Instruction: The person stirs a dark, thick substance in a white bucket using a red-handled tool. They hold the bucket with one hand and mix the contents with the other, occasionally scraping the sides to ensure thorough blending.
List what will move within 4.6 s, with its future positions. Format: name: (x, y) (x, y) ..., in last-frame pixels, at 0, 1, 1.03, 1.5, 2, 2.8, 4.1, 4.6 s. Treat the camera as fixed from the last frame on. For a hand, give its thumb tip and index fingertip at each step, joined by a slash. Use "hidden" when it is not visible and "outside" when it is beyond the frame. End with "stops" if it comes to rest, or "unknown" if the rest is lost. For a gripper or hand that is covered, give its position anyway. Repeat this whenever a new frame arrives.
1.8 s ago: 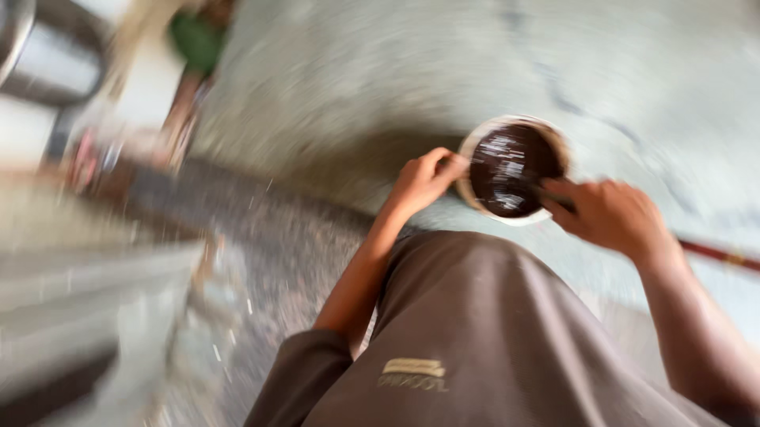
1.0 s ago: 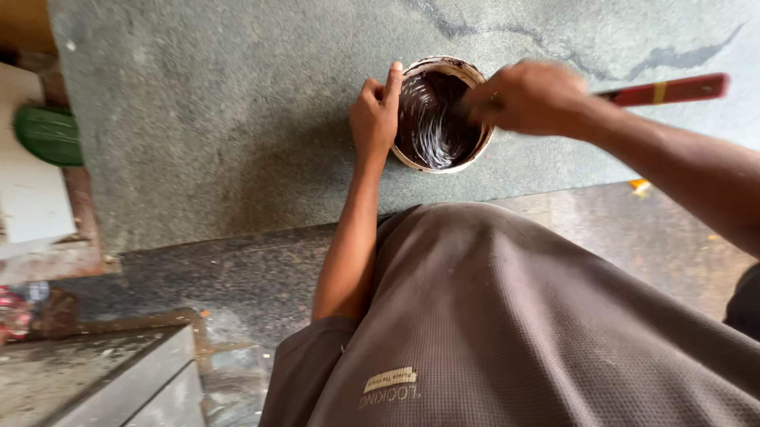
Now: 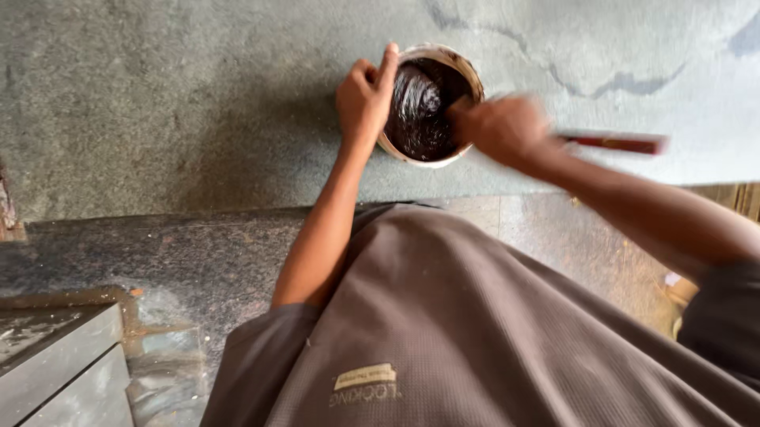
long red-handled metal spatula: (540, 133) (560, 98) (556, 110) (536, 132) (546, 127) (535, 142) (576, 111) (564, 113)
right hand: (458, 121)/(464, 115) (448, 128)/(459, 131) (450, 124)/(464, 128) (455, 124)/(457, 128) (462, 117)/(457, 115) (447, 135)/(458, 135) (469, 117)/(462, 103) (472, 108)/(472, 93)

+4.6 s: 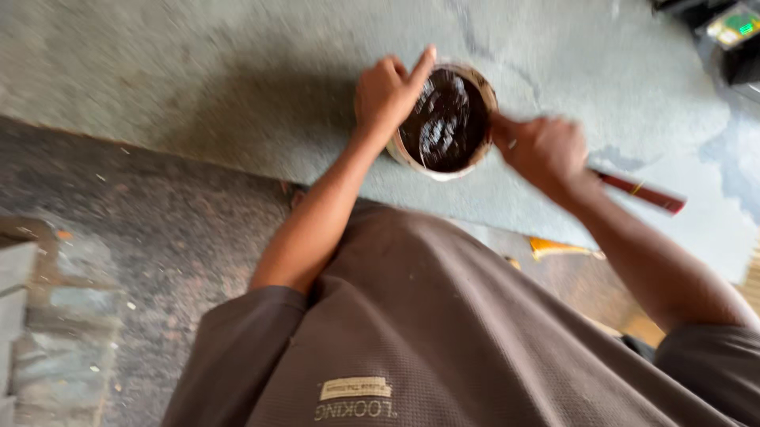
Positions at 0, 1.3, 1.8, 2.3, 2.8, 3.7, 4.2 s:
white bucket of dark paste: (441, 120) (315, 109) (315, 103) (304, 102) (300, 94) (311, 79) (312, 85)
long red-handled metal spatula: (570, 166) (460, 40) (463, 32) (446, 65) (443, 57) (475, 55) (425, 50)
left hand: (433, 56)/(404, 87) (249, 77)/(253, 124) (254, 65)/(253, 116) (237, 64)/(236, 113) (235, 50)/(236, 104) (250, 26)/(254, 85) (252, 31)/(257, 91)
right hand: (488, 138)/(490, 125) (388, 74)/(362, 56) (375, 65)/(368, 55) (341, 119)/(339, 113) (388, 62)/(366, 55) (490, 62)/(468, 53) (417, 42)/(419, 54)

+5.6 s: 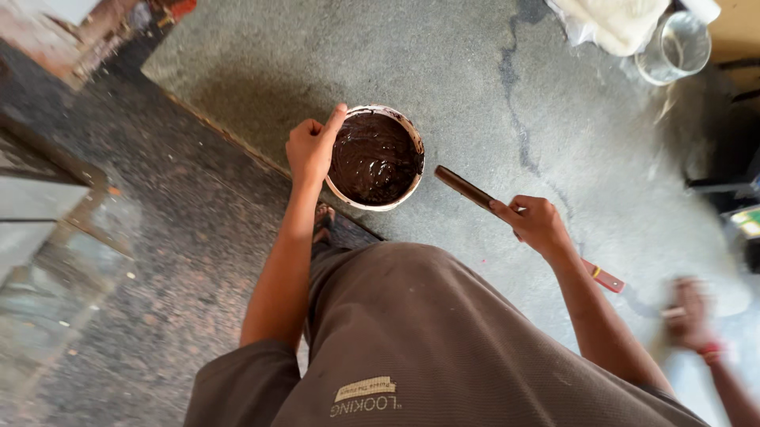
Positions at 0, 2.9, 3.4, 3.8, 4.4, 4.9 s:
white bucket of dark paste: (373, 158) (349, 174) (361, 164) (362, 164) (385, 169) (524, 258)
long red-handled metal spatula: (527, 228) (505, 203) (495, 183) (489, 189) (515, 281) (590, 387)
right hand: (493, 205)/(507, 226) (509, 192)/(499, 210) (491, 172)/(488, 178) (474, 185)/(475, 159) (508, 273)/(517, 254) (592, 384)/(597, 375)

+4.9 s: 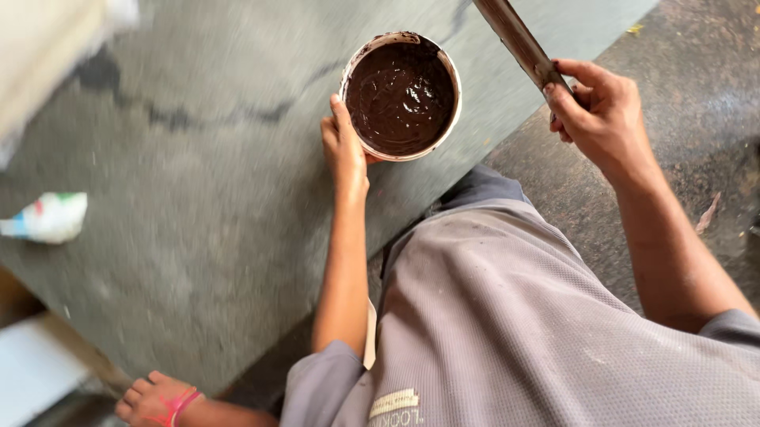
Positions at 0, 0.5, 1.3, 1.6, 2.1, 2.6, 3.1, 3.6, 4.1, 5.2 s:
white bucket of dark paste: (400, 97) outside outside outside outside outside stops
long red-handled metal spatula: (556, 85) (715, 103) outside outside outside outside outside outside outside outside
left hand: (333, 101)/(351, 117) outside outside outside outside outside stops
right hand: (550, 88)/(550, 65) (706, 107)/(710, 87) outside outside outside outside outside outside outside outside

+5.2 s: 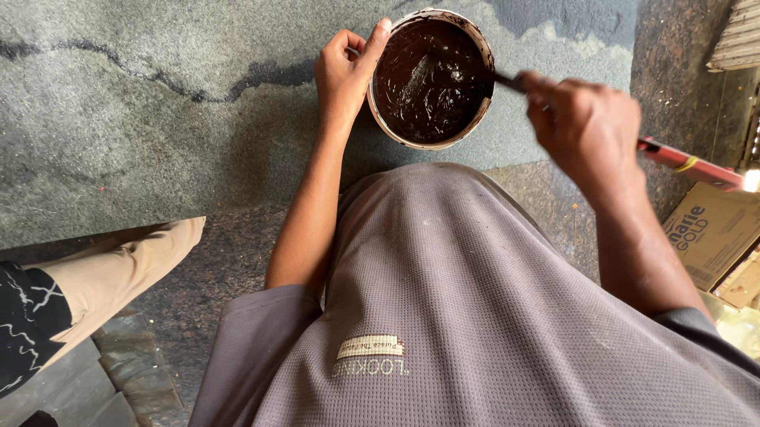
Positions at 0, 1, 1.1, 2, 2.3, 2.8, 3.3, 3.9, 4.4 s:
long red-handled metal spatula: (588, 121) (562, 148) (594, 115) (574, 120) (582, 94) (591, 115) (605, 77) (636, 2) (614, 82)
left hand: (384, 29)/(367, 61) (386, 24)/(368, 57) (386, 24)/(367, 57) (388, 21)/(370, 53) (392, 22)/(374, 53) (396, 26)/(375, 55) (399, 25)/(379, 55) (406, 20)/(384, 52) (404, 22)/(385, 53)
right hand: (529, 91)/(526, 90) (500, 107)/(491, 96) (510, 87)/(505, 81) (501, 89)/(492, 78) (495, 86)/(485, 78) (492, 107)/(478, 95) (499, 85)/(486, 72) (542, 39)/(558, 43) (545, 106)/(527, 100)

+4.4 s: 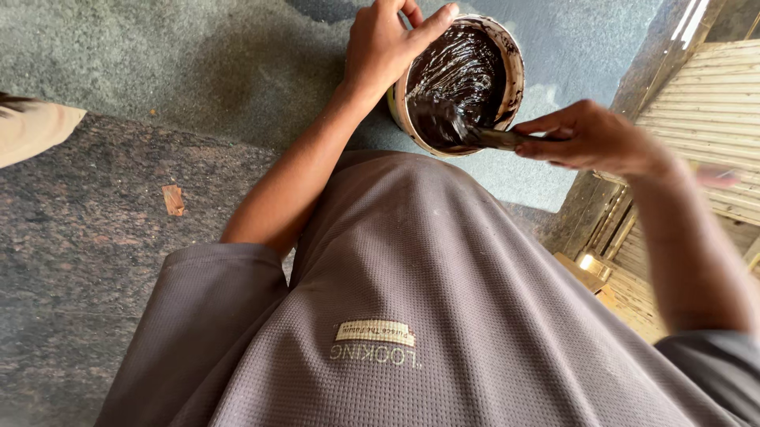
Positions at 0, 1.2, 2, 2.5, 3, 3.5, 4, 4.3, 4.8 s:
white bucket of dark paste: (456, 87) (441, 87) (443, 88) (442, 85) (439, 82) (442, 85) stops
long red-handled metal spatula: (582, 154) (505, 145) (522, 162) (531, 169) (536, 176) (545, 183) (501, 164) (516, 184) (601, 173)
left hand: (452, 16)/(416, 36) (427, 18)/(395, 34) (427, 20)/(398, 35) (426, 15)/(397, 30) (423, 16)/(396, 28) (426, 17)/(398, 31) (431, 17)/(399, 31) stops
right hand: (527, 151)/(512, 139) (490, 144)/(488, 126) (514, 170)/(516, 154) (525, 181)/(528, 163) (533, 189)/(535, 173) (541, 199)/(548, 183) (505, 152)/(496, 157) (519, 177)/(510, 185) (585, 162)/(582, 140)

